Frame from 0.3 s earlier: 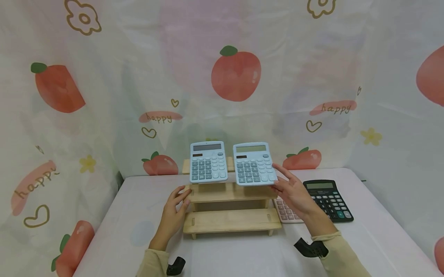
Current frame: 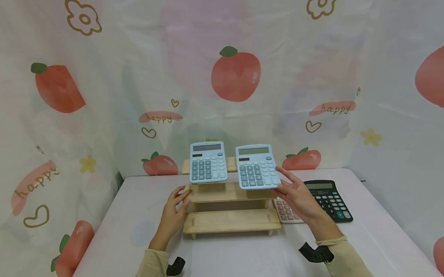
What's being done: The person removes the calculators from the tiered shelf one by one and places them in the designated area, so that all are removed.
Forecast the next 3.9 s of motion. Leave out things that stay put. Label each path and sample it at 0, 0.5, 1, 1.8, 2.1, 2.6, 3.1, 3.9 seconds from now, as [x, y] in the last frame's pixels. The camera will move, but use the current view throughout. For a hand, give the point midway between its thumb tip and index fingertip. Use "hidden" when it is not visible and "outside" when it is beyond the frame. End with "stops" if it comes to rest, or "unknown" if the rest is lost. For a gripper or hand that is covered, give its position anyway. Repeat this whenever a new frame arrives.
light blue calculator: [257, 166] [264, 169] [271, 172] [278, 171] [282, 174] [290, 181] [300, 189] [307, 208]
right hand: [283, 174] [291, 177] [299, 179] [307, 177] [311, 179] [320, 187] [330, 195] [340, 217]

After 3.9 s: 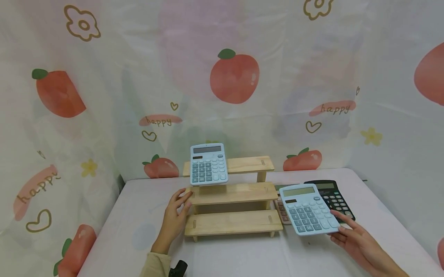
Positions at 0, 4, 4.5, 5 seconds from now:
light blue calculator: [309, 209] [308, 244] stops
right hand: [341, 217] [342, 254] [348, 241] [339, 228]

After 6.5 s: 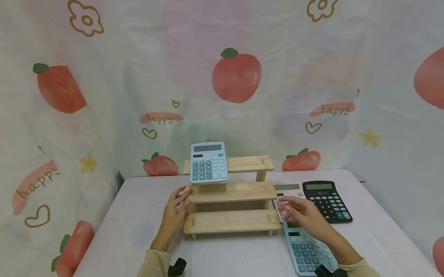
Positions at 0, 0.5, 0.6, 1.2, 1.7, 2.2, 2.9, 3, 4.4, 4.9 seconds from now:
light blue calculator: [209, 162] [209, 162] [209, 162] [209, 162] [209, 162] [209, 162] [209, 162] [209, 162] [210, 166] [215, 170]
right hand: [288, 202] [276, 195] [274, 195] [261, 187] [251, 180] [241, 175] [234, 171] [233, 170] [235, 174] [241, 178]

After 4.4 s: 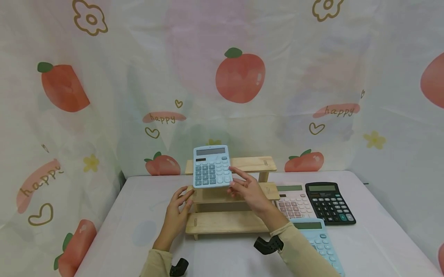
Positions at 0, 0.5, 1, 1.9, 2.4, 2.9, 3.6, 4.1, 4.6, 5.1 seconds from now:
light blue calculator: [212, 166] [217, 170] [221, 181] [233, 190] [240, 195] [246, 199] [260, 205] [268, 205] [277, 209] [289, 211]
right hand: [237, 174] [243, 179] [249, 189] [262, 199] [270, 203] [276, 207] [289, 213] [299, 216] [309, 219] [321, 223]

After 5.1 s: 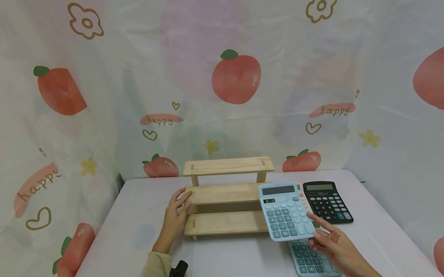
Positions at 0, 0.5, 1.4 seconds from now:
light blue calculator: [287, 211] [299, 214] [319, 220]
right hand: [318, 222] [331, 224] [351, 232]

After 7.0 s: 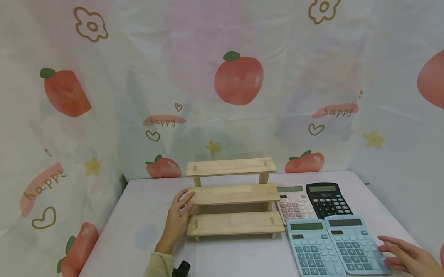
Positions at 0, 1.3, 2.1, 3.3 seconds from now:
right hand: [387, 238] [340, 213] [321, 203] [300, 198]

